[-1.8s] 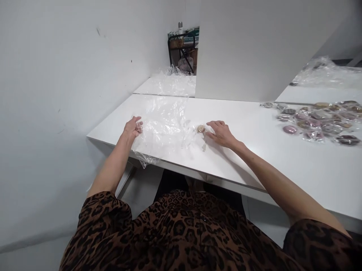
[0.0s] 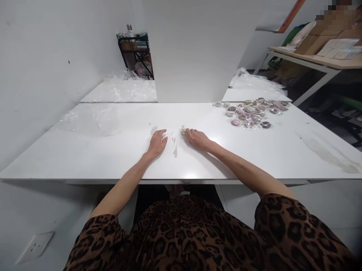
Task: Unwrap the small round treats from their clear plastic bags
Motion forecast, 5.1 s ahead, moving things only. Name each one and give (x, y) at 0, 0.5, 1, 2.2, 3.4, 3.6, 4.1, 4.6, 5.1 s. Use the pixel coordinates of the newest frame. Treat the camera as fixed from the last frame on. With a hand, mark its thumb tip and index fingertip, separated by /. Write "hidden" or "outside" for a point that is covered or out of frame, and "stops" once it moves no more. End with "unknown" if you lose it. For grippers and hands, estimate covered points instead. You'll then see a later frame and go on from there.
clear plastic bag: (90, 119) (90, 119) (90, 119) (103, 85) hidden hidden hidden hidden hidden
clear plastic bag: hidden hidden hidden (138, 130) (174, 139) (165, 136) (169, 148) (180, 151) (193, 148)
pink round treat: hidden hidden hidden hidden hidden hidden hidden (168, 148) (173, 142)
grey round treat: hidden hidden hidden hidden hidden hidden hidden (169, 135) (172, 129)
left hand: (165, 138)/(167, 131) (166, 135)/(167, 130) (164, 137)/(166, 130) (140, 106)/(133, 99) (165, 131)/(164, 134) (144, 122)/(153, 125) (164, 147)/(168, 152) (162, 147)/(164, 146) (173, 137)/(169, 134)

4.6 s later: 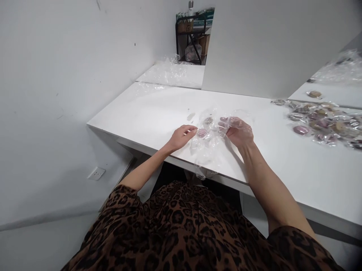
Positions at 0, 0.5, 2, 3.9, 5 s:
clear plastic bag: (212, 142) (228, 142) (196, 83) (240, 41) (161, 74)
pink round treat: (203, 133) (209, 130) hidden (231, 134) (235, 129)
grey round treat: (208, 121) (214, 114) hidden (216, 131) (216, 131)
left hand: (197, 130)/(199, 131) (210, 125)/(206, 121) (206, 58)/(208, 85) (236, 77)/(237, 76) (155, 76)/(148, 73)
right hand: (231, 120)/(230, 120) (248, 113)/(232, 116) (196, 102)/(198, 92) (239, 35)/(246, 54) (222, 128)/(231, 117)

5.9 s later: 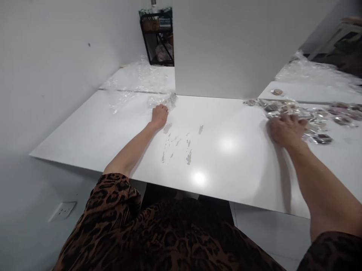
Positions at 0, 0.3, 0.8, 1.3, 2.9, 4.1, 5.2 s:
clear plastic bag: (163, 101) (169, 114) (180, 134) (188, 126) (196, 124) (178, 109) (182, 34)
dark olive round treat: (173, 98) (180, 116) (183, 138) (190, 134) (191, 136) hidden (192, 146)
tan round treat: hidden hidden hidden (179, 134) hidden (172, 140) (174, 154)
left hand: (166, 112)/(167, 112) (169, 132)/(171, 132) (189, 114)/(187, 120) (169, 133)/(167, 127) (221, 81)/(218, 49) (177, 91)/(174, 88) outside
right hand: (266, 123)/(269, 128) (277, 120)/(284, 127) (195, 137)/(199, 121) (212, 122)/(217, 124) (232, 37)/(239, 61) (183, 137)/(187, 119) (207, 162)/(205, 165)

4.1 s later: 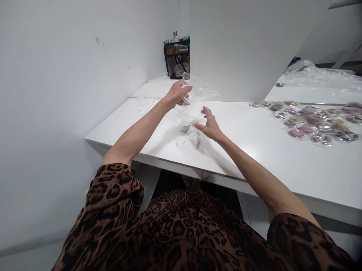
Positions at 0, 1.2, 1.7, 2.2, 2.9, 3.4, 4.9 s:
clear plastic bag: (191, 104) (195, 56) (137, 85) (141, 110) stops
dark olive round treat: hidden (201, 130) (200, 131) (188, 138) hidden hidden hidden
tan round treat: (186, 129) (187, 140) (187, 140) (182, 142) (189, 141) (291, 107) hidden
left hand: (191, 90)/(189, 88) (172, 30)/(171, 32) (118, 93)/(121, 89) (136, 115)/(124, 118) (172, 137)/(170, 124) (173, 136)/(169, 125) (195, 115)/(197, 112)
right hand: (195, 125)/(198, 113) (212, 140)/(212, 148) (203, 134)/(203, 127) (182, 145)/(184, 135) (192, 142)/(188, 136) (284, 102)/(296, 102) (227, 127)/(229, 125)

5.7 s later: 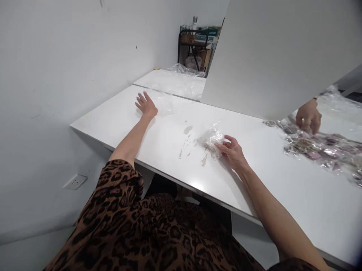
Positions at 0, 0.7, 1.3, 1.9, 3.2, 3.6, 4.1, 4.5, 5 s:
clear plastic bag: (211, 138) (216, 138) (223, 132) (210, 136) (247, 115) (258, 95) (220, 117) (216, 123) (209, 121)
pale yellow round treat: hidden hidden (233, 130) (220, 137) (238, 144) (227, 139) (214, 132) (217, 135) (230, 147)
left hand: (158, 107)/(149, 94) (209, 122)/(208, 133) (195, 111)/(208, 112) (190, 102)/(206, 97) (210, 91)/(195, 90) (238, 120)/(233, 118) (244, 69)/(245, 92) (242, 81)/(242, 96) (217, 59)/(226, 74)
right hand: (216, 144)/(224, 137) (232, 137)/(232, 130) (252, 134)/(242, 135) (222, 146)/(226, 128) (279, 92)/(287, 105) (265, 89)/(258, 99) (224, 148)/(223, 148) (221, 148)/(221, 133) (245, 155)/(243, 143)

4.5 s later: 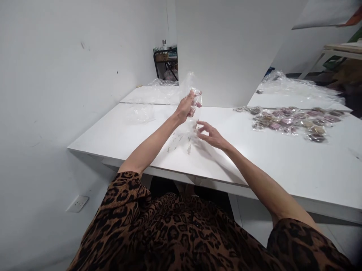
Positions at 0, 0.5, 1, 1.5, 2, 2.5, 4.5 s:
clear plastic bag: (188, 117) (183, 116) (183, 115) (183, 113) (157, 102) (132, 118) (132, 118)
pale yellow round treat: (196, 128) (209, 136) (207, 136) (195, 136) (210, 142) (204, 139) hidden
left hand: (193, 82)/(201, 93) (172, 72)/(185, 80) unknown
right hand: (197, 135)/(196, 124) (221, 138)/(219, 130) (206, 134)/(204, 131) (195, 137)/(191, 133) (211, 136)/(210, 133) (202, 144)/(202, 136) (262, 104)/(271, 95)

